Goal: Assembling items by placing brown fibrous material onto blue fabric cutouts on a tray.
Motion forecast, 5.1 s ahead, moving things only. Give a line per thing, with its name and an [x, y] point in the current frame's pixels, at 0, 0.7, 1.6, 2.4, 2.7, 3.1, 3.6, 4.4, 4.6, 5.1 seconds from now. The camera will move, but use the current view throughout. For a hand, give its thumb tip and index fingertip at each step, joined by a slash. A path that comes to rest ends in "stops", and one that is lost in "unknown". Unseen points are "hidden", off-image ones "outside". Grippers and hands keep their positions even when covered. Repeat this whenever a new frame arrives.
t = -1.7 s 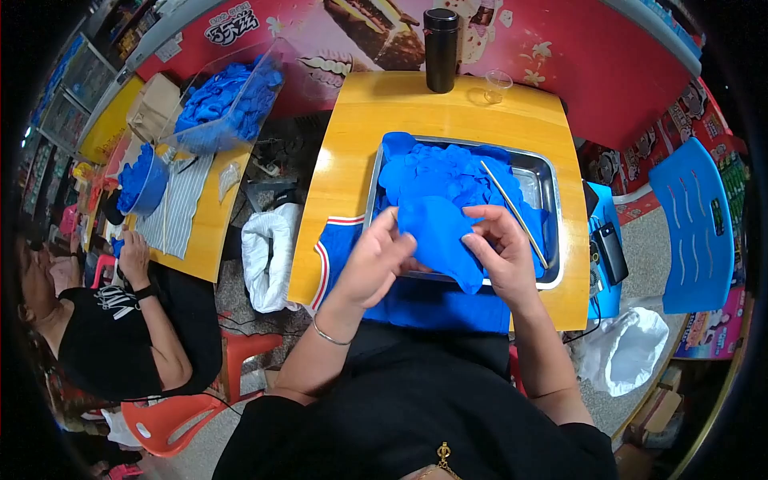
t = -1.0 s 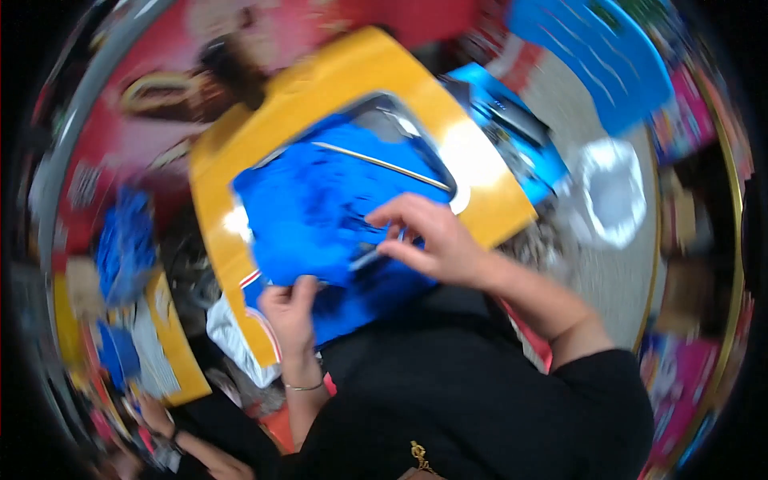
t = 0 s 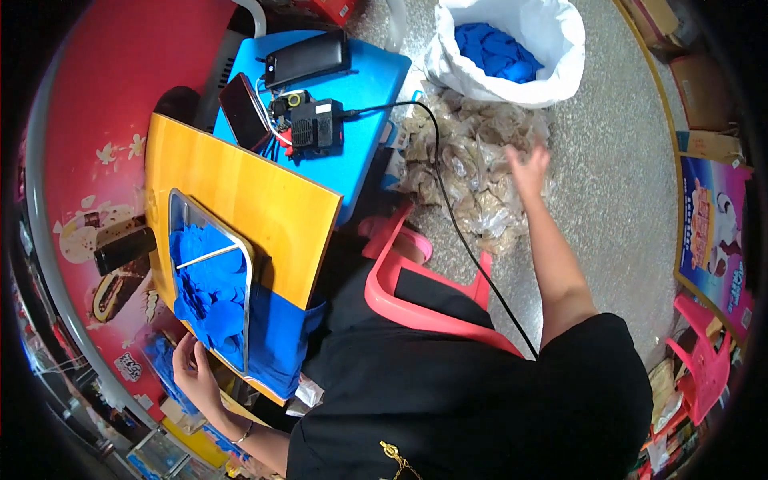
large clear packet of brown material: hidden [501, 221] [498, 230] [503, 164] [201, 230] [189, 238] stops
small clear packet of brown material: hidden hidden hidden hidden hidden hidden hidden [501, 237] [504, 240] [548, 199]
left hand: [202, 343]/[195, 335] [197, 344]/[190, 337] [209, 348]/[201, 337] [224, 334]/[211, 324] [228, 354]/[214, 346] [206, 357]/[199, 346] [182, 349]/[175, 336] [186, 344]/[179, 330] [189, 344]/[183, 330] [198, 354]/[193, 344]
right hand: [509, 148]/[543, 136] [517, 223]/[503, 226] [508, 230]/[515, 234] [518, 198]/[499, 154] [207, 270]/[191, 246] [442, 227]/[411, 217] [523, 228]/[511, 241] [522, 223]/[511, 226] [520, 231]/[519, 232] [555, 203]/[549, 186]

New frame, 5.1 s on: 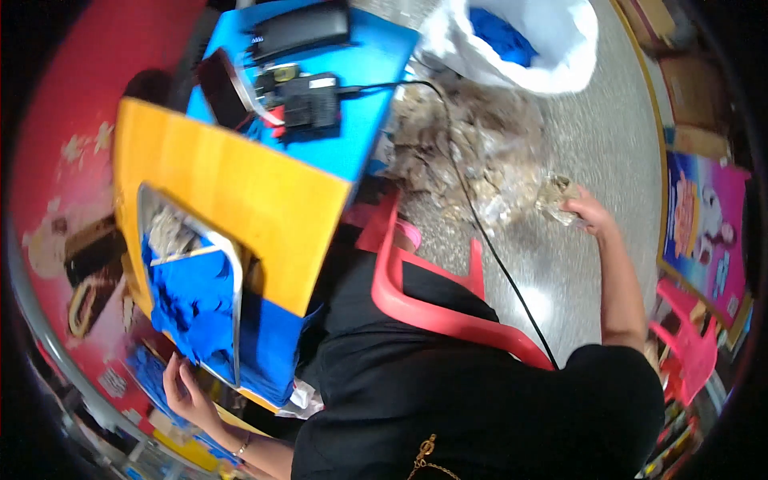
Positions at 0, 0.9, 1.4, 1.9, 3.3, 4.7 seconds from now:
small clear packet of brown material: [557, 198] [194, 271] stops
small clear packet of brown material: hidden hidden hidden [476, 232] [568, 231] [184, 267]
left hand: [186, 360]/[180, 349] [195, 365]/[189, 354] [164, 347]/[158, 334] [158, 332]/[153, 316] [181, 351]/[176, 338] [186, 328]/[183, 314]
right hand: [567, 203]/[560, 185] [481, 194]/[470, 189] [515, 219]/[504, 233] [473, 229]/[479, 224] [577, 227]/[582, 219] [551, 203]/[548, 204]

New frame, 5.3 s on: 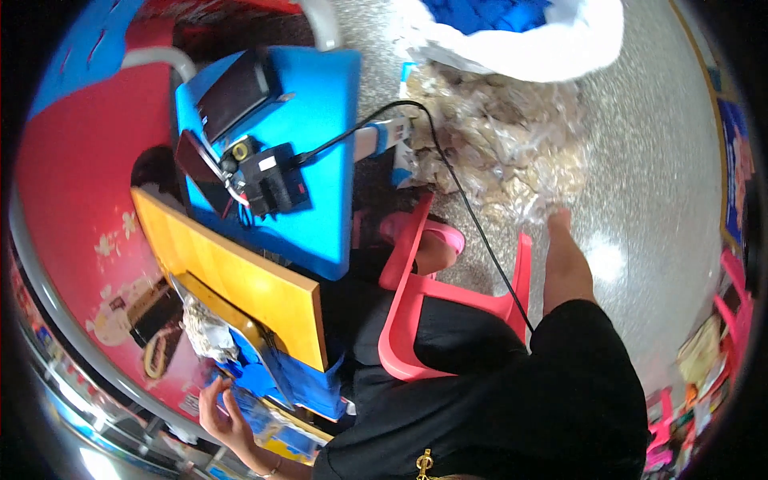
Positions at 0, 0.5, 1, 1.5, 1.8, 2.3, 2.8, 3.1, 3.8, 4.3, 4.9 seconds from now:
blue fabric cutout: [249, 387] [249, 387] [249, 387] [259, 392] [262, 381] [268, 403] [275, 409] [282, 410] [279, 416] [262, 415] [290, 422]
left hand: [227, 391]/[220, 381] [255, 403]/[246, 398] [271, 427]/[264, 423] [284, 426]/[276, 423] [288, 422]/[279, 420] [267, 411]/[265, 402] [277, 416]/[282, 416] [286, 419]/[292, 422] [289, 420]/[292, 422] [279, 418]/[275, 421] [300, 425]/[303, 425]
right hand: [551, 209]/[559, 204] [580, 203]/[578, 194] [193, 333]/[181, 335] [262, 399]/[255, 396] [255, 379]/[237, 380] [249, 399]/[252, 394] [277, 412]/[279, 402] [285, 411]/[284, 400] [233, 371]/[208, 375] [219, 352]/[203, 349] [244, 362]/[216, 341]

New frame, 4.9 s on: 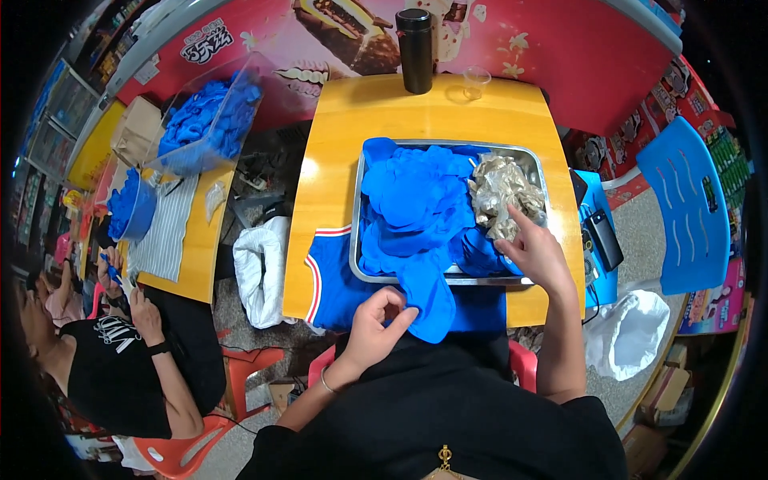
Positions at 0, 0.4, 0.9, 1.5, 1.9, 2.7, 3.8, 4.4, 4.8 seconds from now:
blue fabric cutout: [426, 295] [392, 261] [425, 272] [415, 282] [415, 269] [412, 262] [476, 246] stops
small clear packet of brown material: [494, 214] [498, 211] [490, 204] [490, 204] [490, 204] [490, 204] [502, 190] [413, 179] [453, 199]
left hand: [420, 309]/[407, 309] [386, 279]/[373, 281] [428, 285]/[426, 287] [441, 296]/[431, 293] [436, 294]/[432, 283] [416, 283]/[410, 275] [504, 203]/[492, 152] [410, 165]/[429, 160] [458, 194]/[478, 169]
right hand: [505, 242]/[514, 207] [502, 233]/[507, 201] [436, 302]/[448, 284] [435, 302]/[445, 288] [444, 290]/[445, 286] [484, 245]/[490, 183] [506, 175]/[505, 171] [537, 208]/[527, 188] [529, 191]/[524, 179]

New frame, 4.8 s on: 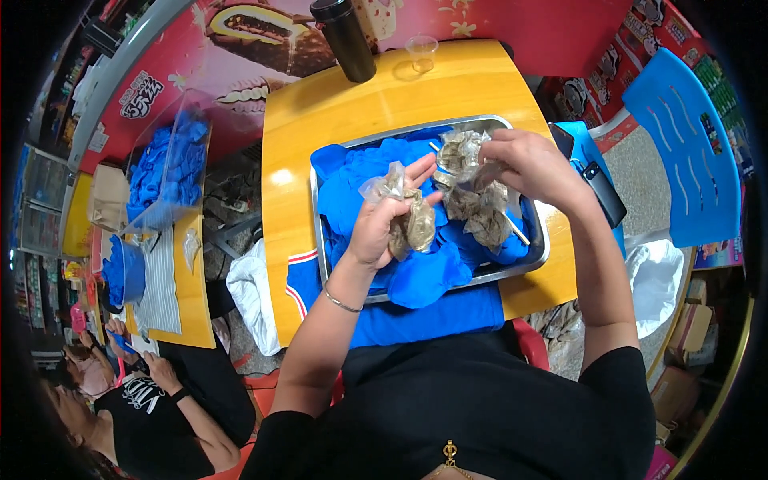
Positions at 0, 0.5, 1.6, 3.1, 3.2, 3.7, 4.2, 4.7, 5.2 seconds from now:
small clear packet of brown material: [404, 212] [394, 228] [362, 195] [366, 192] [366, 192] [380, 195] stops
small clear packet of brown material: hidden hidden [487, 188] [508, 193] [513, 197] [489, 239] stops
small clear packet of brown material: hidden hidden hidden hidden hidden [492, 178] [493, 181] [471, 238] [458, 244]
left hand: [412, 200]/[433, 163] [379, 210]/[420, 178] [364, 205]/[365, 183] [370, 208]/[369, 187] [370, 207]/[368, 186] [388, 220]/[380, 201] stops
right hand: [501, 172]/[492, 160] [474, 198]/[466, 166] [481, 179]/[472, 163] [525, 195]/[525, 177] [530, 198]/[529, 178] [503, 167]/[473, 135] [510, 168]/[501, 159] [504, 199]/[499, 178] [471, 155]/[470, 145]

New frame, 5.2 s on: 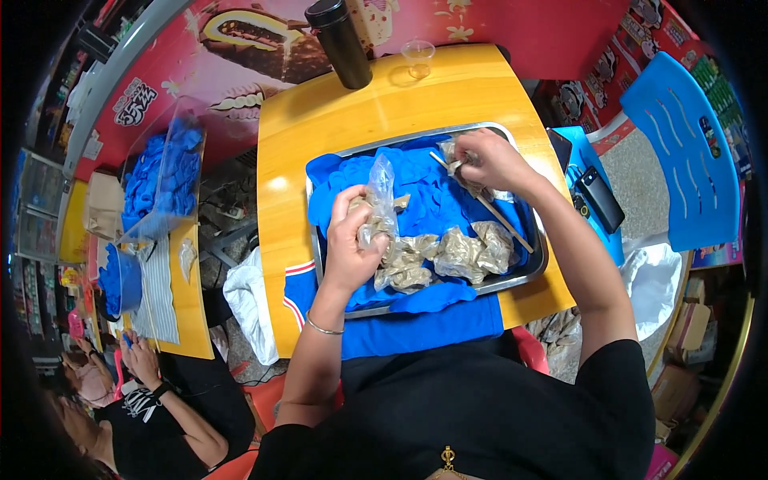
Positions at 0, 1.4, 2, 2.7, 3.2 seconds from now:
small clear packet of brown material: [406, 264] [406, 264] [406, 264] [415, 265] [423, 269]
small clear packet of brown material: [379, 209] [380, 207] [476, 146] hidden hidden
small clear packet of brown material: [493, 247] [493, 247] [488, 257] [485, 177] [492, 172]
small clear packet of brown material: [458, 256] [458, 256] [469, 256] [478, 189] [477, 182]
left hand: [388, 233]/[382, 214] [388, 234]/[382, 215] [480, 173]/[475, 149] [416, 280]/[432, 245] [420, 274]/[429, 258]
right hand: [470, 163]/[468, 154] [491, 238]/[467, 213] [497, 259]/[478, 244] [502, 176]/[494, 143] [515, 228]/[512, 210]

